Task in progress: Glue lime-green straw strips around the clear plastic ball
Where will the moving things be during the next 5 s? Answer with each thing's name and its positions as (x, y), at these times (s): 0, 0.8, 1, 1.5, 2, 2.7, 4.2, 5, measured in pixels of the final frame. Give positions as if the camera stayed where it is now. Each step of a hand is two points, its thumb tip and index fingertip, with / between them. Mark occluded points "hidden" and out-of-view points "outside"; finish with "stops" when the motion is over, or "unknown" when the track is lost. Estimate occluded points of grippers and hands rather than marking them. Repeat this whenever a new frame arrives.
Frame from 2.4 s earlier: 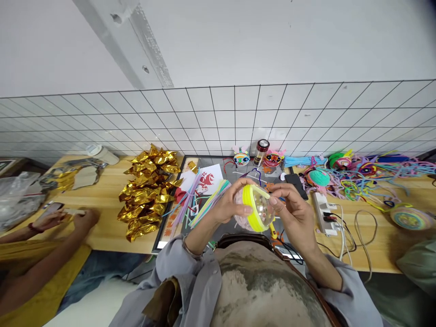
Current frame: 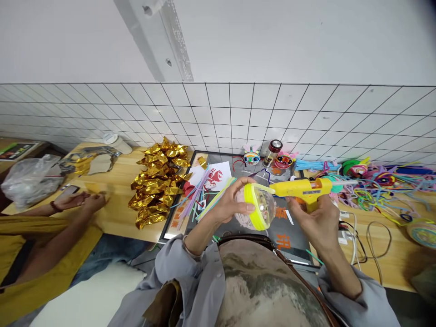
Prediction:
clear plastic ball with lime-green strips: (255, 206) (256, 205) (257, 205) (259, 206) (259, 206) (259, 206) (258, 206) (249, 193)
yellow hot glue gun: (305, 190) (305, 191) (305, 191) (308, 191) (311, 192) (311, 193) (301, 192) (275, 215)
left hand: (256, 212)/(254, 186) (258, 210)/(255, 185) (259, 211)/(256, 186) (261, 212)/(258, 185) (262, 213)/(259, 186) (263, 214)/(259, 186) (260, 214)/(258, 186) (250, 200)/(246, 176)
right hand: (288, 196)/(301, 201) (294, 200)/(309, 207) (297, 200)/(311, 208) (300, 202)/(315, 210) (303, 204)/(316, 214) (304, 203)/(318, 217) (292, 202)/(299, 206) (271, 213)/(274, 211)

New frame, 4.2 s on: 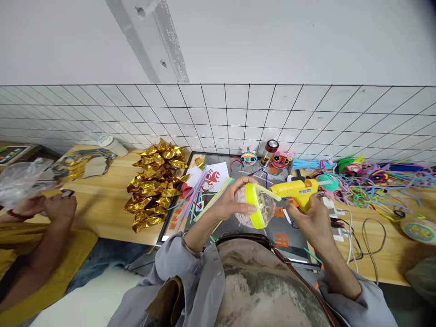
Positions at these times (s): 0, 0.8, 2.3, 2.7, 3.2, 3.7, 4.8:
clear plastic ball with lime-green strips: (255, 205) (246, 193) (251, 194) (251, 195) (252, 195) (253, 195) (255, 200)
yellow hot glue gun: (297, 191) (273, 214) (271, 218) stops
left hand: (257, 213)/(255, 186) (247, 200)/(242, 176) (259, 205)/(250, 179) (259, 205)/(250, 179) (260, 203)/(252, 179) (260, 201)/(252, 180) (257, 201)/(256, 183)
right hand: (288, 201)/(296, 204) (269, 212)/(272, 210) (273, 201)/(265, 194) (271, 203)/(260, 200) (271, 204)/(261, 201) (264, 206)/(259, 198) (258, 216)/(257, 196)

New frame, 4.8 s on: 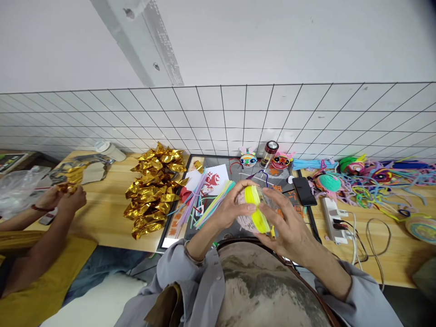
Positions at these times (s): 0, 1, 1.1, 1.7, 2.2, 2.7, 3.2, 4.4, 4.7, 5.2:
clear plastic ball with lime-green strips: (255, 208) (256, 210) (256, 210) (257, 210) (258, 209) (258, 209) (255, 208) (250, 200) (251, 201) (247, 199)
yellow hot glue gun: (272, 233) (272, 233) (272, 233) (272, 233) (272, 233) (272, 233) (272, 233) (272, 233) (272, 233) (269, 224)
left hand: (257, 210)/(256, 189) (258, 211)/(256, 192) (258, 212)/(257, 191) (258, 218)/(257, 190) (270, 240)/(260, 189) (268, 235)/(259, 190) (262, 226)/(255, 189) (256, 215)/(248, 182) (257, 213)/(248, 182) (252, 211)/(243, 180)
right hand: (258, 225)/(256, 206) (259, 225)/(258, 206) (259, 225)/(258, 206) (259, 225)/(259, 206) (263, 225)/(260, 205) (261, 224)/(259, 203) (261, 226)/(265, 195) (275, 211)/(273, 215) (269, 216)/(267, 217) (268, 228)/(272, 224)

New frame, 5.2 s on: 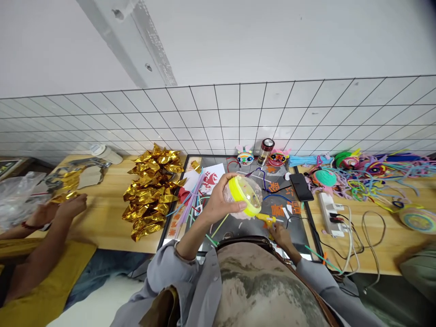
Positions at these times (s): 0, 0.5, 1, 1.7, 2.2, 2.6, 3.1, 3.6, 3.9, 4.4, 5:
clear plastic ball with lime-green strips: (243, 196) (243, 196) (245, 196) (248, 197) (249, 198) (250, 200) (253, 201) stops
yellow hot glue gun: (266, 220) (274, 210) (293, 188) (276, 174) (279, 180) (281, 184) (288, 189) (294, 193) stops
left hand: (247, 207)/(239, 178) (249, 208)/(240, 178) (252, 207)/(242, 178) (256, 209)/(247, 179) (258, 212)/(249, 180) (259, 215)/(251, 181) (261, 218)/(252, 181) (262, 220)/(253, 182) stops

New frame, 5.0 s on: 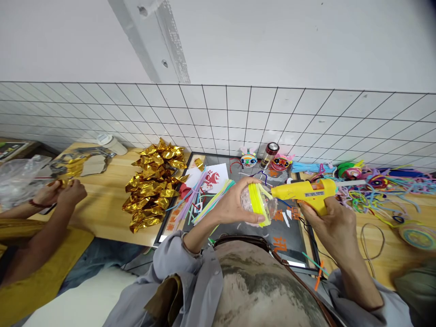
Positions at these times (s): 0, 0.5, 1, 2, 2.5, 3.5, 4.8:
clear plastic ball with lime-green strips: (258, 204) (258, 204) (258, 204) (258, 205) (258, 204) (259, 205) (253, 195)
yellow hot glue gun: (309, 193) (307, 191) (308, 191) (308, 192) (309, 191) (304, 190) (266, 220)
left hand: (266, 222)/(261, 185) (266, 222)/(261, 185) (265, 222)/(260, 185) (265, 222)/(260, 185) (264, 221)/(259, 184) (265, 222)/(260, 185) (261, 207)/(251, 176)
right hand: (302, 201)/(324, 218) (301, 199)/(324, 218) (301, 201)/(323, 218) (301, 200)/(321, 217) (300, 200)/(319, 215) (293, 201)/(311, 211) (264, 206)/(269, 199)

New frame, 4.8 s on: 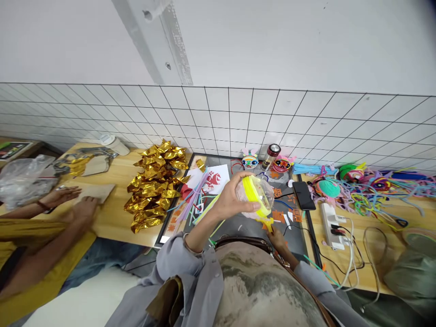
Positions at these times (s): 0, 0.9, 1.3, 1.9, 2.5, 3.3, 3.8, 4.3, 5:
clear plastic ball with lime-green strips: (255, 197) (258, 203) (259, 202) (258, 201) (258, 203) (257, 203) (257, 203) (260, 212) (258, 215)
yellow hot glue gun: (268, 222) (273, 230) stops
left hand: (263, 210)/(253, 178) (268, 219)/(262, 186) (268, 220)/(261, 186) (268, 219)/(260, 185) (268, 220)/(260, 187) (268, 220)/(260, 187) (266, 218)/(258, 186) (264, 222)/(263, 192) (265, 226)/(265, 196)
right hand: (265, 208)/(270, 201) (276, 205)/(268, 198) (281, 203)/(271, 198) (274, 203)/(267, 203) (272, 205)/(264, 203) (270, 208)/(263, 201) (261, 219)/(261, 199) (253, 236)/(260, 199) (257, 242)/(260, 204)

